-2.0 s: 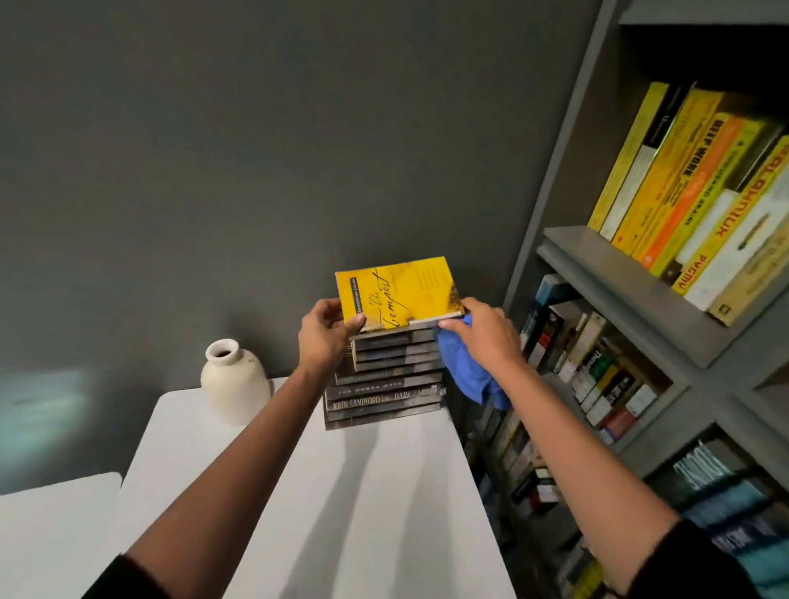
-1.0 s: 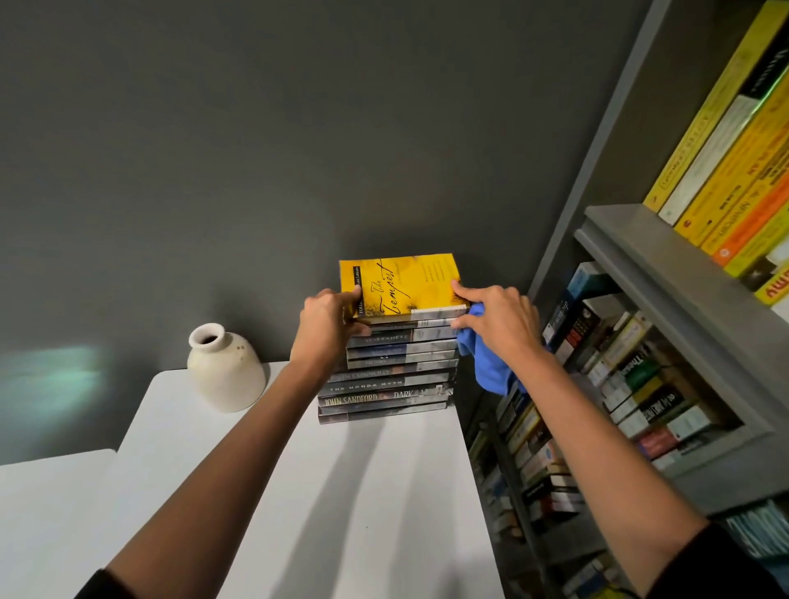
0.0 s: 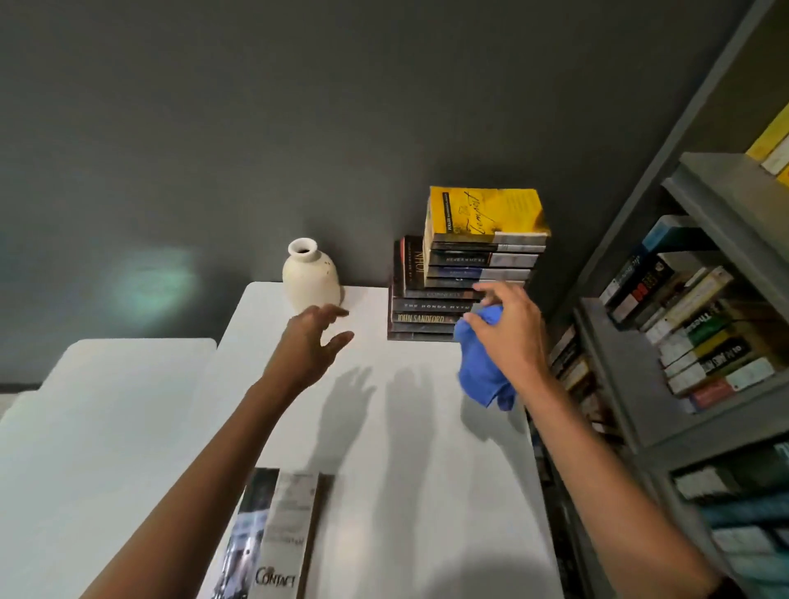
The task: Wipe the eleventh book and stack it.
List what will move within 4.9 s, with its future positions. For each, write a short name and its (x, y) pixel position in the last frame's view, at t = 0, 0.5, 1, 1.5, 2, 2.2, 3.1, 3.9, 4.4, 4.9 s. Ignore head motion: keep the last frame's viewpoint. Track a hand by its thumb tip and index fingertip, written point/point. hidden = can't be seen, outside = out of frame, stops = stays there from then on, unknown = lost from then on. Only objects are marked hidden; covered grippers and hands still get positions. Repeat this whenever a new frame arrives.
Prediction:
black and white paperback book (Contact): (269, 543) (269, 543) (270, 561) (272, 552) (279, 460) (286, 442) (289, 454) (297, 464) (307, 506) (311, 553)
blue cleaning cloth: (482, 363) (370, 598) outside outside (326, 543) (289, 527) (322, 532) (327, 525) (323, 475) (286, 477)
left hand: (349, 337)/(343, 319) (244, 467)/(250, 450) (244, 482)/(233, 495) (233, 490)/(253, 512) (220, 428)/(239, 435) (226, 419)/(251, 424) (225, 418)/(245, 423) (236, 423)/(262, 422) (250, 429)/(279, 430) (266, 433)/(291, 436)
right hand: (469, 314)/(472, 289) (322, 543)/(341, 527) outside/(308, 597) outside/(317, 581) (326, 478)/(341, 470) (280, 504)/(296, 472) (316, 485)/(323, 460) (319, 470)/(327, 446) (318, 424)/(330, 403) (280, 430)/(282, 401)

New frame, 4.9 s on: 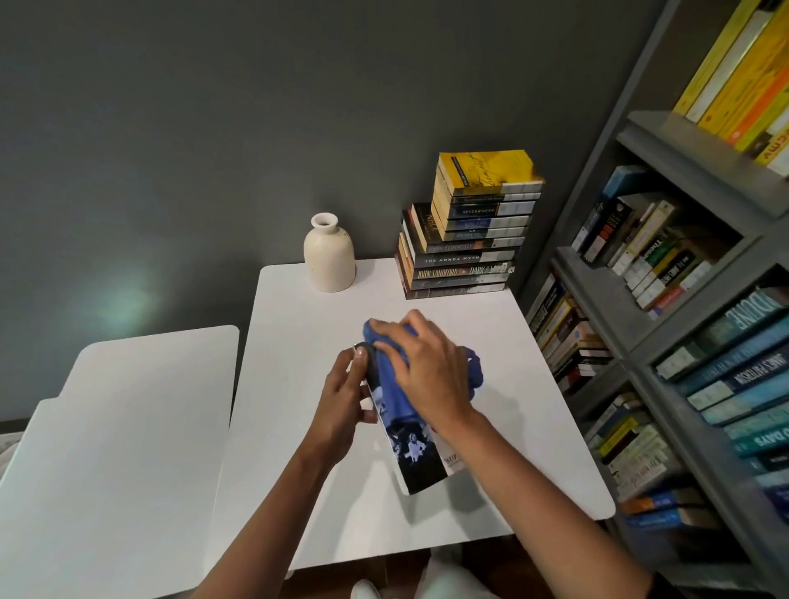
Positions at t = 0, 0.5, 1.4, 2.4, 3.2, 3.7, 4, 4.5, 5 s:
black and white paperback book (Contact): (417, 438) (414, 454) (388, 329) (414, 443) (354, 348) (378, 380) (385, 372) (392, 396) (394, 393)
blue cleaning cloth: (392, 377) (388, 398) (387, 402) (390, 375) (455, 417) (446, 411) (447, 420) (404, 342) (407, 365)
left hand: (365, 348)/(381, 353) (354, 345)/(374, 349) (342, 339)/(362, 346) (361, 343)/(367, 355) (334, 328)/(323, 346) (318, 295)/(315, 310) (336, 315)/(366, 314) (366, 323)/(375, 344) (359, 329)/(371, 350)
right hand: (380, 341)/(377, 318) (373, 359)/(365, 332) (370, 358)/(363, 335) (391, 325)/(390, 305) (359, 421)/(382, 372) (400, 381)/(395, 359) (413, 370)/(403, 358) (394, 315)/(401, 309) (393, 321)/(392, 305)

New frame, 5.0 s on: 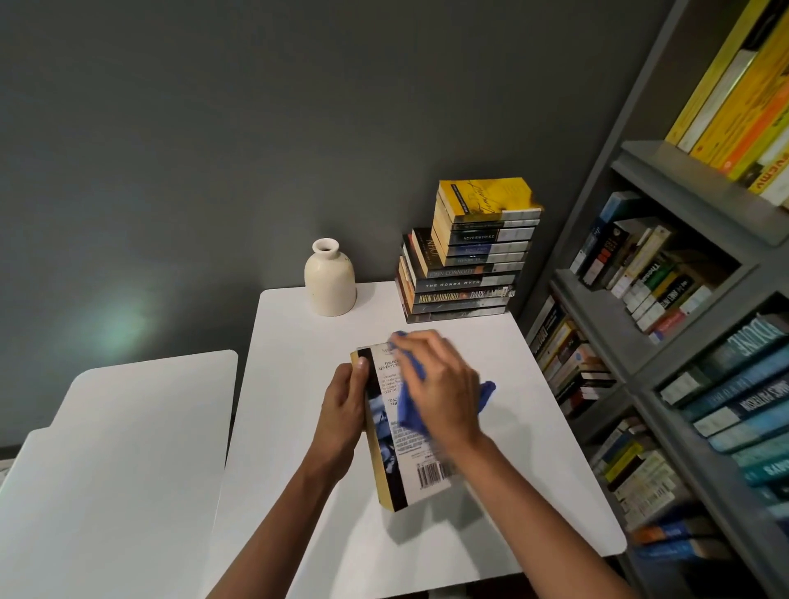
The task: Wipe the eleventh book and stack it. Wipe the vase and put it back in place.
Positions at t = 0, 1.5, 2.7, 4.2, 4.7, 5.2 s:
black and white paperback book (Contact): (398, 426) (409, 358) (495, 174) (495, 186) stops
blue cleaning cloth: (412, 398) (464, 375) (554, 218) (560, 229) (490, 287) (400, 341)
left hand: (363, 360)/(375, 381) (350, 319)/(386, 337) (468, 171)/(450, 172) (472, 219)/(461, 172) (381, 287)/(361, 276) (343, 254)/(322, 245)
right hand: (397, 352)/(396, 335) (443, 385)/(446, 351) (541, 171)/(546, 191) (541, 209)/(542, 179) (473, 267)/(481, 252) (383, 319)/(388, 306)

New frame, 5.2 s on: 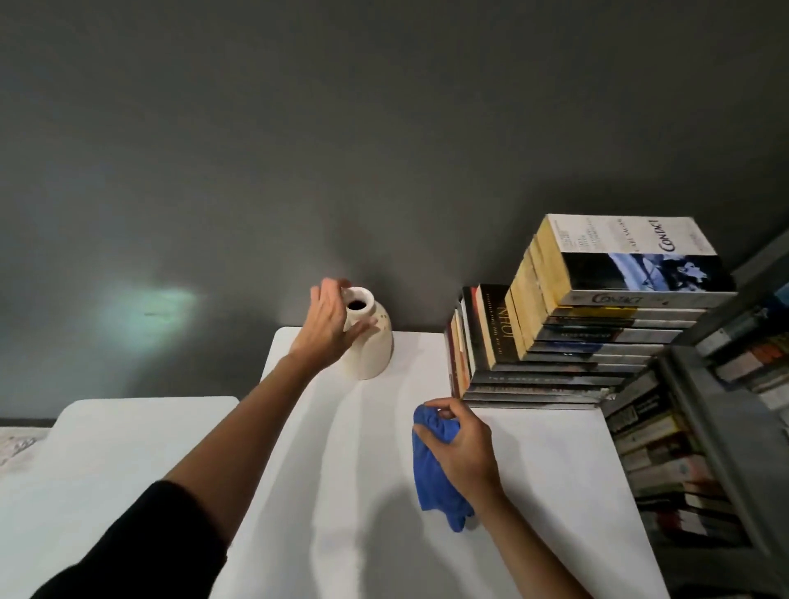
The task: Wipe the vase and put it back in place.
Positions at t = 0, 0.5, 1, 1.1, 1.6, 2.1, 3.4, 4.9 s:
blue cleaning cloth: (436, 472) (417, 457) (433, 467) (432, 486) (434, 570) outside outside (427, 521)
cream ceramic vase: (366, 336) (360, 339) (353, 422) (357, 458) (388, 538) (403, 516) (397, 518) (413, 596)
left hand: (374, 317)/(349, 297) (361, 301)/(342, 295) (324, 348)/(333, 347) (334, 380)/(343, 370) (401, 452)/(391, 444) (388, 450)/(381, 449) (332, 441)/(316, 450) (369, 510)/(361, 518)
right hand: (416, 427)/(425, 411) (406, 408)/(415, 396) (431, 401)/(437, 378) (427, 404)/(423, 384) (399, 566)/(381, 514) (483, 574)/(478, 528) (482, 512)/(470, 488) (402, 496)/(394, 489)

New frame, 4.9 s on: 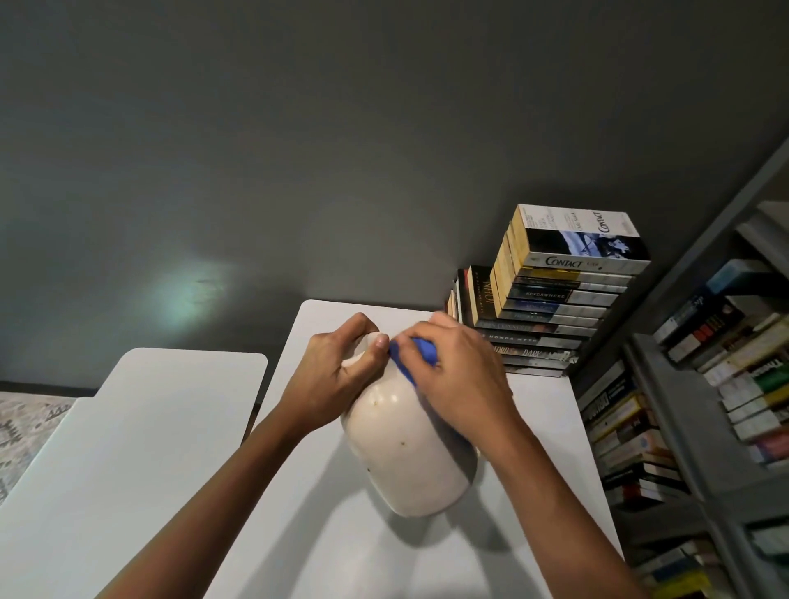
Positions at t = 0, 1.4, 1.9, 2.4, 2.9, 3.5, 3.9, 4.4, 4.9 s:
blue cleaning cloth: (415, 352) (444, 497) (456, 491) (455, 418) (393, 370) (407, 433) (416, 446) (448, 430) (448, 408)
cream ceramic vase: (404, 435) (398, 414) (405, 410) (384, 419) (390, 439) (386, 412) (380, 408) (383, 410) (388, 404)
left hand: (382, 333)/(375, 352) (346, 311)/(339, 357) (344, 334)/(367, 336) (352, 335)/(361, 358) (363, 340)/(383, 343) (358, 334)/(377, 343) (345, 322)/(372, 339) (338, 321)/(362, 351) (342, 316)/(364, 347)
right hand: (401, 329)/(397, 339) (437, 466)/(422, 418) (468, 446)/(432, 405) (421, 362)/(412, 359) (375, 369)/(370, 364) (386, 439)/(371, 419) (393, 456)/(382, 434) (432, 419)/(421, 398) (435, 409)/(422, 397)

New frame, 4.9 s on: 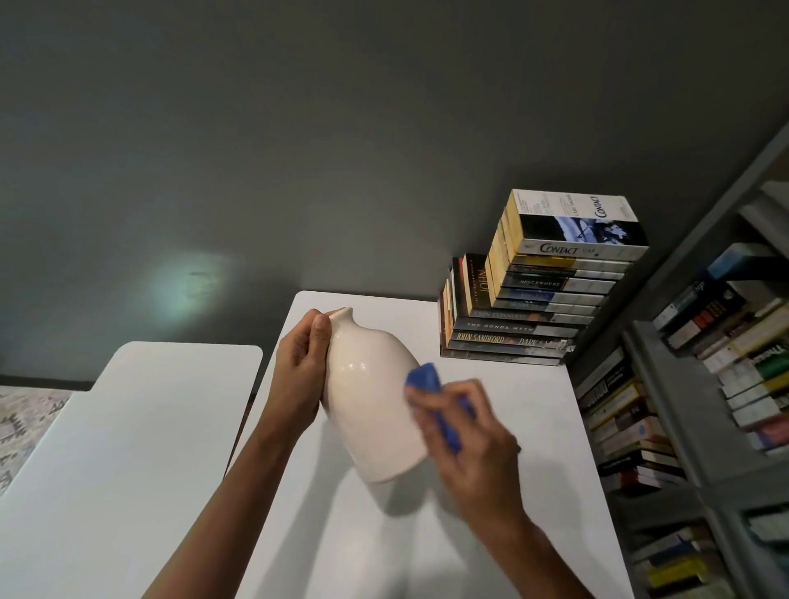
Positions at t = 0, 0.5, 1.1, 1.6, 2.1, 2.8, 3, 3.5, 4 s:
blue cleaning cloth: (434, 401) (446, 479) (462, 512) (488, 428) (453, 414) (430, 363) (411, 391) (439, 409) (464, 493)
cream ceramic vase: (375, 398) (394, 396) (416, 403) (391, 395) (397, 404) (417, 421) (394, 422) (397, 414) (398, 413)
left hand: (326, 308)/(349, 340) (330, 310)/(338, 346) (353, 316)/(350, 362) (349, 334)/(351, 359) (366, 336)/(377, 350) (388, 343)/(394, 362) (367, 334)/(372, 361) (362, 335)/(367, 373) (350, 330)/(320, 377)
right hand: (420, 403)/(408, 390) (433, 443)/(438, 375) (494, 391)/(420, 415) (472, 364)/(458, 371) (440, 367)/(437, 380) (413, 341)/(406, 338) (381, 401)/(369, 387) (431, 407)/(427, 392) (443, 422)/(438, 389)

